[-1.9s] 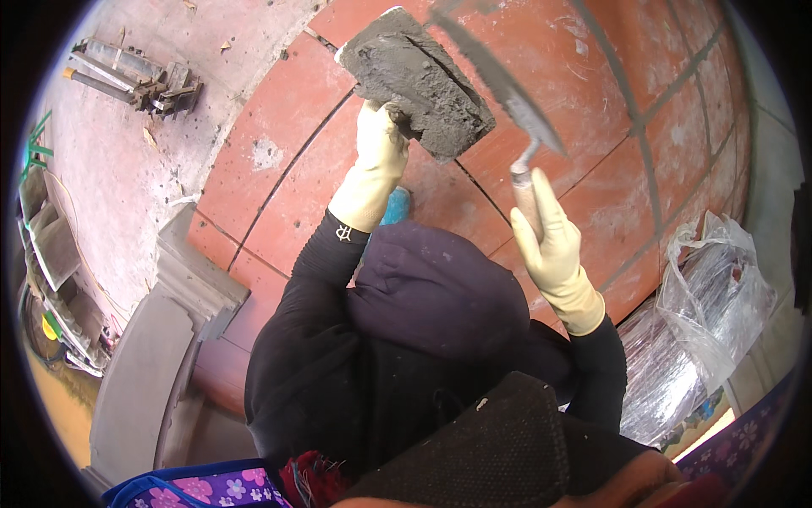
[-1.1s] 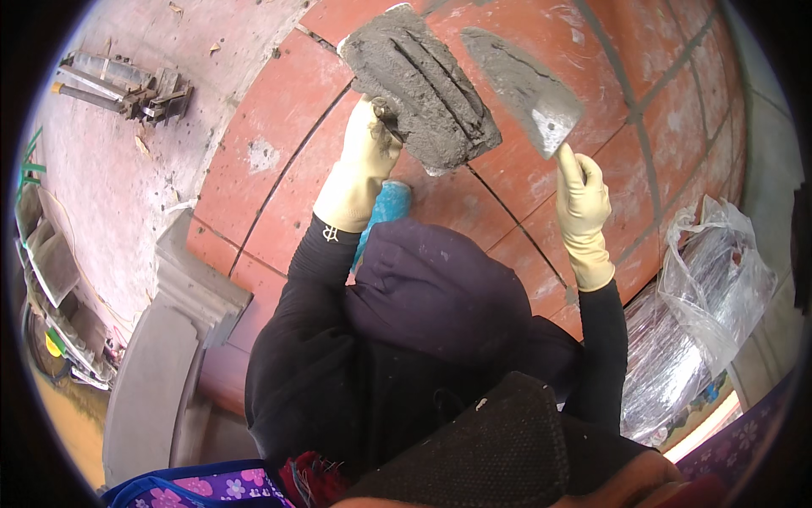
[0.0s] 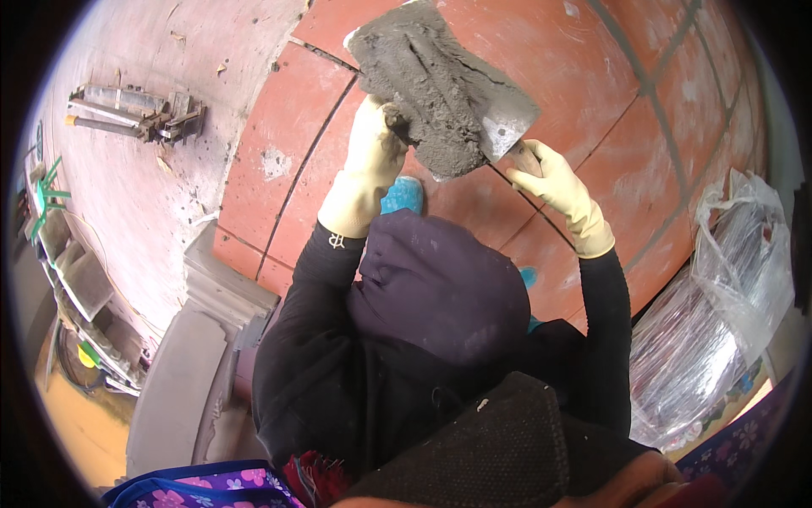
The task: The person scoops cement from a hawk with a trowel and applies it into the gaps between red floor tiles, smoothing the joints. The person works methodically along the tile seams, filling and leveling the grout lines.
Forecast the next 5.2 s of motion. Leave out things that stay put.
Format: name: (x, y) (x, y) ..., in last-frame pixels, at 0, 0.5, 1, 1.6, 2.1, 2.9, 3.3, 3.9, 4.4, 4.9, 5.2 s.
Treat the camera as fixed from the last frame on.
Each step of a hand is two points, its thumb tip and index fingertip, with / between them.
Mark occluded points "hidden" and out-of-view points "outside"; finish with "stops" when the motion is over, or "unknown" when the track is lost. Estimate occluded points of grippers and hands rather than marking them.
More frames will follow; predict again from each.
rectangular hawk loaded with cement: (416, 86) (532, 113) (552, 149) (544, 139) (528, 134) (505, 134) (507, 129) (504, 126) (505, 124) stops
pointed trowel with wooden handle: (500, 121) (553, 175) (578, 204) (566, 187) (603, 173) (599, 127) (593, 136) (613, 117) (596, 144) (577, 166) (601, 140)
left hand: (399, 139)/(407, 110) (511, 109)/(523, 101) (540, 142)/(546, 139) (527, 133)/(535, 130) (510, 129)/(518, 126) (484, 126)/(494, 119) (485, 122)/(496, 116) (480, 123)/(492, 114) (478, 123)/(488, 113) (477, 117)/(489, 106) (479, 114)/(489, 103)
right hand: (512, 171)/(512, 146) (524, 218)/(523, 206) (536, 229)/(540, 219) (536, 212)/(539, 208) (574, 192)/(572, 187) (590, 155)/(611, 144) (576, 173)/(597, 155) (615, 158)/(625, 136) (594, 192)/(601, 166) (570, 213)/(590, 193) (585, 175)/(604, 162)

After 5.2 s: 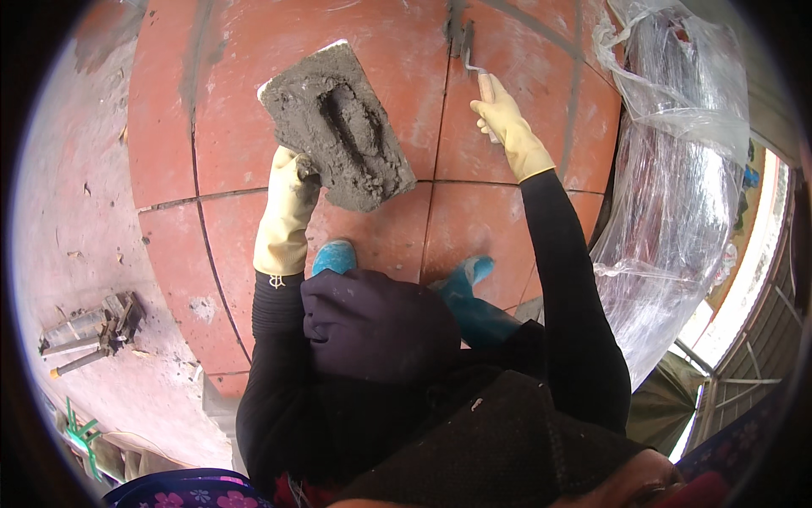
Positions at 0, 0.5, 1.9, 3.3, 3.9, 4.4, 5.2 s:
pointed trowel with wooden handle: (468, 58) (476, 30) (470, 6) (465, 108) (482, 17) (485, 28) (448, 20)
left hand: (305, 145)/(312, 123) (305, 152)/(310, 130) (300, 154)/(306, 132) (292, 154)/(295, 135) (297, 157)/(302, 136) stops
right hand: (475, 106)/(488, 77) (486, 72)/(492, 45) (497, 32)/(500, 5) (460, 163)/(478, 133) (502, 49)/(505, 32) (501, 63)/(511, 37) (453, 45)/(456, 40)

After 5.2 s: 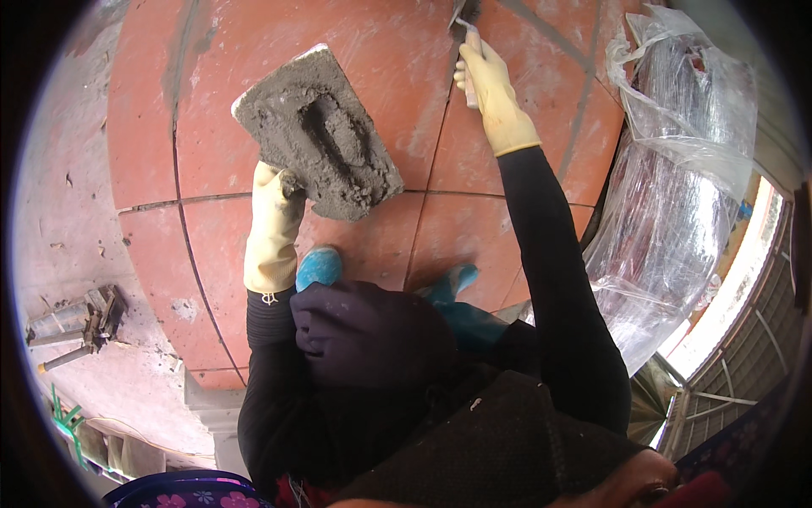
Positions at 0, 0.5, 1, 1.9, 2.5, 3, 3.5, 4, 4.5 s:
pointed trowel with wooden handle: (459, 18) (458, 17) (485, 19) (482, 37) (474, 57) (471, 74) (467, 85) (457, 113) (470, 145)
left hand: (286, 162)/(295, 136) (291, 164)/(293, 134) (282, 159)/(289, 134) (290, 166)/(293, 139) (286, 162)/(288, 134) (290, 170)/(287, 150) (281, 161)/(281, 152) (279, 158)/(280, 138) (272, 156)/(277, 134)
right hand: (462, 46)/(465, 40) (468, 47)/(470, 37) (498, 53)/(499, 44) (506, 71)/(509, 46) (497, 97)/(503, 72) (483, 121)/(497, 94) (472, 138)/(490, 108) (457, 167)/(476, 137) (480, 187)/(481, 166)

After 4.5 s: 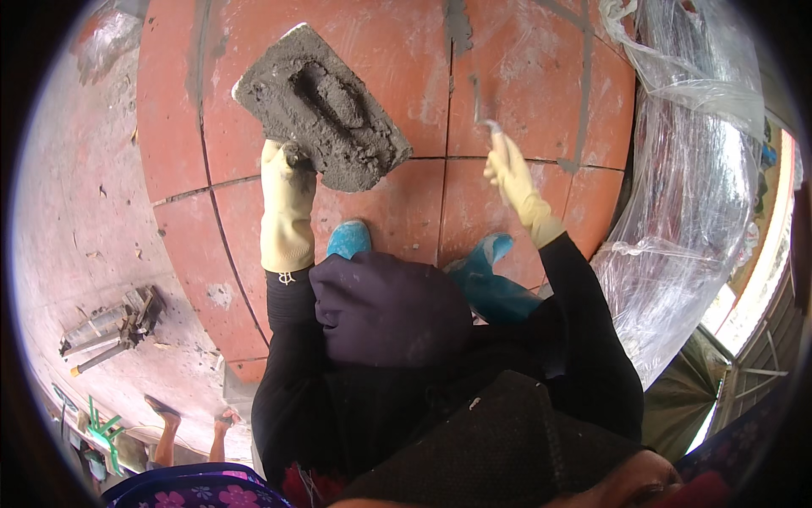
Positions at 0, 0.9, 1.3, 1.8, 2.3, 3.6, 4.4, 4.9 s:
pointed trowel with wooden handle: (478, 112) (460, 45) (447, 59) (464, 69) (455, 24) (474, 58) (466, 70) (468, 100)
left hand: (288, 141)/(291, 122) (293, 145)/(298, 128) (300, 143)/(302, 125) (292, 142)/(294, 136) (298, 145)/(299, 133) (300, 152)/(291, 133) (304, 148)/(300, 125) (309, 152)/(313, 131)
right hand: (494, 150)/(494, 131) (475, 76)/(487, 63) (453, 103)/(469, 78) (474, 106)/(487, 86) (473, 51)/(474, 40) (495, 100)/(500, 72) (490, 112)/(489, 84) (497, 144)/(496, 113)

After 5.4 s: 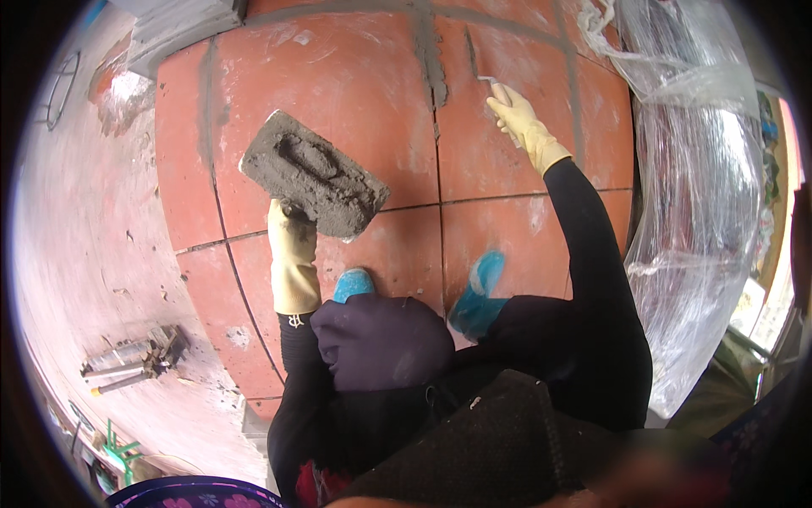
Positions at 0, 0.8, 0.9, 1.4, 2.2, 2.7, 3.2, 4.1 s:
rectangular hawk loaded with cement: (313, 173) (299, 192) (300, 192) (300, 192) (297, 189) (300, 185) stops
pointed trowel with wooden handle: (476, 69) (455, 20) (452, 23) (448, 49) (451, 128) (453, 133) (449, 124) (446, 119)
left hand: (302, 211)/(305, 196) (294, 223)/(284, 208) (295, 221)/(285, 209) (292, 218)/(283, 200) (289, 228)/(283, 209) (295, 226)/(296, 218) (296, 219)/(292, 192) (299, 223)/(296, 202)
right hand: (491, 100)/(495, 88) (481, 16)/(482, 18) (481, 18)/(480, 20) (481, 53)/(473, 46) (495, 157)/(487, 130) (478, 187)/(475, 173) (446, 182)/(457, 145) (429, 174)/(449, 139)

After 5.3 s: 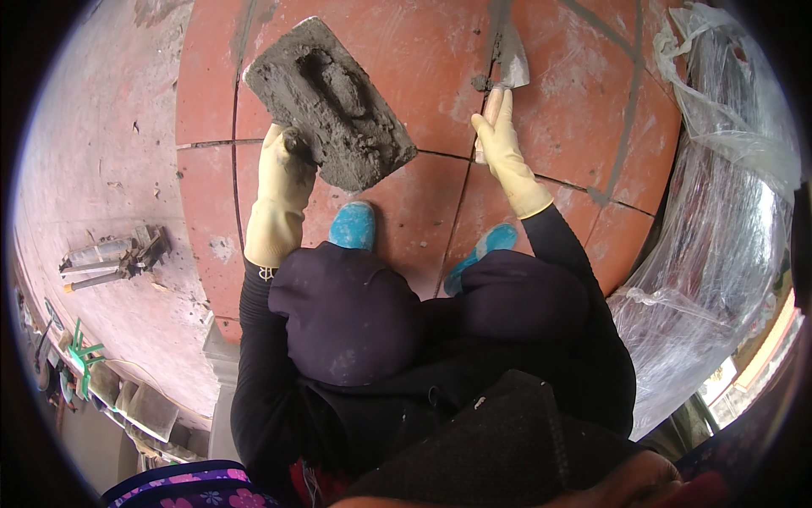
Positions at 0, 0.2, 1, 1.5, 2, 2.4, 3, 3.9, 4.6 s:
pointed trowel with wooden handle: (511, 69) (511, 67) (503, 85) (512, 78) (516, 77) (516, 78) (510, 78) (505, 80) (506, 85)
right hand: (475, 118)/(507, 94) (475, 113)/(506, 90) (478, 146)/(504, 114) (486, 128)/(508, 102) (485, 128)/(515, 100) (484, 131)/(518, 105) (476, 131)/(512, 105) (472, 135)/(506, 107) (473, 136)/(505, 113)

